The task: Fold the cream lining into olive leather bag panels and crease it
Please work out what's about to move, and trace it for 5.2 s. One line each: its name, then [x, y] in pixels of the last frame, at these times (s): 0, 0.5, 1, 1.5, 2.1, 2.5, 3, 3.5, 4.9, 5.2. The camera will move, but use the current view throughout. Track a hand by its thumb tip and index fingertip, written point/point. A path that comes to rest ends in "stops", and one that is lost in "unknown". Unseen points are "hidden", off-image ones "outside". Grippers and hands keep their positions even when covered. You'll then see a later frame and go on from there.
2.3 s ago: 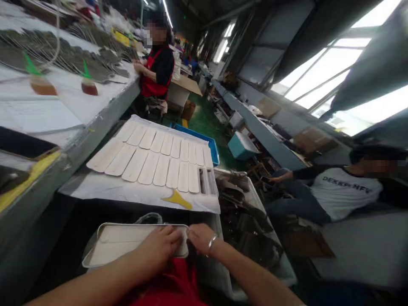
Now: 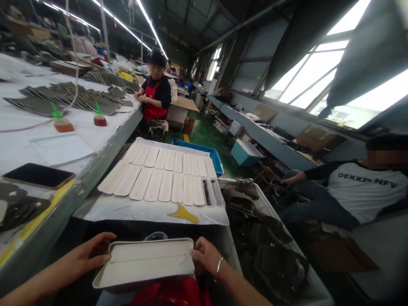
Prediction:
olive leather bag piece with cream lining: [148, 262] [152, 260] [154, 264] [145, 262] [141, 256] [142, 258] [154, 258] [147, 266] [143, 255] [142, 256]
right hand: [190, 246]/[195, 247] [188, 241]/[183, 244] [182, 244]/[186, 243] [172, 244]/[164, 241] [142, 238]/[135, 238] [120, 243]/[112, 246] [176, 245]/[170, 231] [189, 272]/[185, 276] [169, 258]/[165, 277] [162, 258]/[156, 279]

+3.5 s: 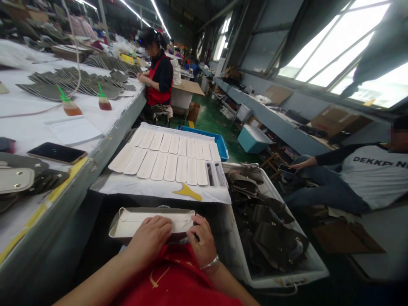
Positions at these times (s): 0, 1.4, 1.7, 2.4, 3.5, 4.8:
olive leather bag piece with cream lining: [154, 224] [151, 217] [150, 218] [150, 215] [144, 216] [151, 220]
left hand: [169, 231]/[171, 234] [150, 226]/[148, 226] [147, 221]/[144, 229] [144, 220]/[144, 226] [108, 226]/[104, 231] [112, 234]/[127, 207]
right hand: [191, 232]/[188, 235] [173, 221]/[170, 235] [168, 220]/[163, 236] [152, 221]/[150, 240] [134, 225]/[119, 240] [146, 222]/[128, 251]

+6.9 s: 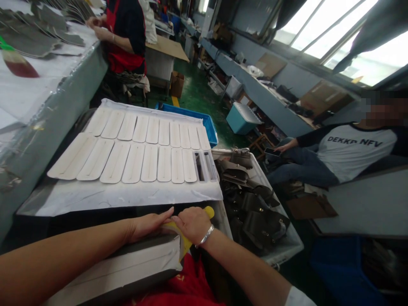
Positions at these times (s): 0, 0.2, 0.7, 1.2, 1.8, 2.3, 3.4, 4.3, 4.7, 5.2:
olive leather bag piece with cream lining: [121, 270] [121, 272] [121, 279] [129, 281] [120, 283] [117, 284] [108, 278] [113, 266] [112, 266] [107, 285]
yellow plastic creasing tool: [188, 229] [186, 230] [189, 234] [191, 241] [201, 252] [219, 278] [191, 285] [180, 280] [175, 274] hidden
left hand: [174, 208]/[180, 230] [172, 217]/[172, 235] [174, 237]/[172, 249] [180, 250]/[176, 249] [181, 275]/[178, 236] [183, 262]/[179, 241] [156, 280]/[184, 235] [156, 293]/[175, 233] [154, 290]/[174, 233] [154, 302]/[176, 252]
right hand: [173, 218]/[182, 223] [170, 222]/[179, 225] [168, 229]/[178, 231] [170, 237]/[179, 239] [189, 244]/[194, 250] [213, 254]/[206, 275] [181, 291]/[175, 273] [174, 271]/[176, 266] [170, 269]/[172, 263] unknown

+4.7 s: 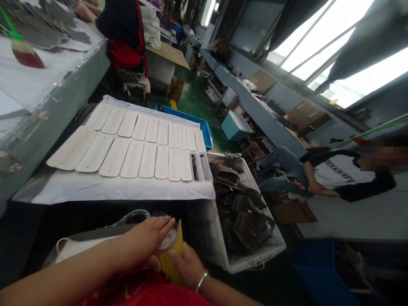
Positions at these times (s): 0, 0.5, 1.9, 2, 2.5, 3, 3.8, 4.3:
olive leather bag piece with cream lining: [116, 246] [113, 260] [111, 267] [111, 263] [115, 261] [114, 263] [120, 253] [119, 262]
yellow plastic creasing tool: [172, 258] hidden [202, 203] [197, 202] [187, 205] [185, 200] [214, 226] [144, 216]
left hand: [154, 268]/[173, 221] [154, 278]/[175, 236] [149, 280]/[161, 251] [150, 269]/[160, 240] [155, 265]/[165, 234] [159, 262]/[166, 234] [171, 265]/[177, 230] [22, 246]/[70, 235]

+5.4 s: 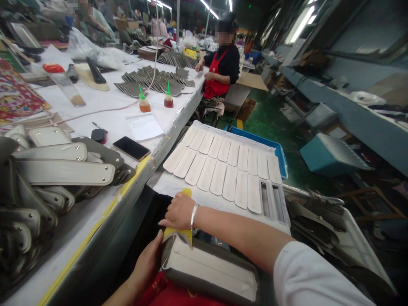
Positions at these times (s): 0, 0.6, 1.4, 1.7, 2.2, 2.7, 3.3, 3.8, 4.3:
olive leather bag piece with cream lining: [209, 269] [209, 269] [208, 270] [203, 273] [200, 272] [198, 278] [200, 277] [196, 277] [196, 279]
yellow plastic creasing tool: [182, 223] [180, 223] [189, 234] [195, 244] [219, 260] [232, 291] [199, 242] [177, 237] [201, 237]
left hand: [163, 231]/[173, 235] [163, 246]/[168, 242] [167, 233]/[176, 229] [172, 232]/[183, 226] [171, 237]/[181, 233] [171, 247]/[183, 236] [171, 248]/[185, 238] [169, 244]/[181, 235] [158, 239]/[166, 227]
right hand: [159, 224]/[171, 221] [156, 229]/[170, 225] [171, 225]/[183, 229] [180, 227]/[190, 233] [209, 233]/[218, 247] [228, 253]/[227, 284] [206, 202]/[189, 235] [186, 203]/[169, 231] [207, 208]/[191, 228]

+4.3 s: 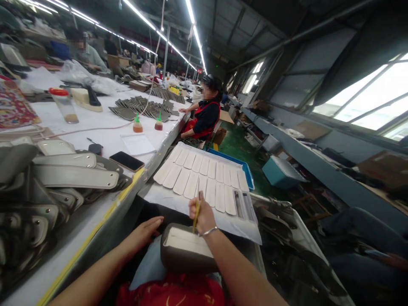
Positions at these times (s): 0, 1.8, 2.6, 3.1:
olive leather bag piece with cream lining: [193, 249] [205, 246] [198, 248] [207, 248]
yellow plastic creasing tool: [197, 211] [167, 270] [176, 273] [183, 276]
left hand: [164, 222]/[166, 219] [170, 219]/[179, 222] [189, 237]/[188, 228] [187, 214]/[184, 207]
right hand: [200, 192]/[190, 208] [174, 258]/[161, 274] unknown

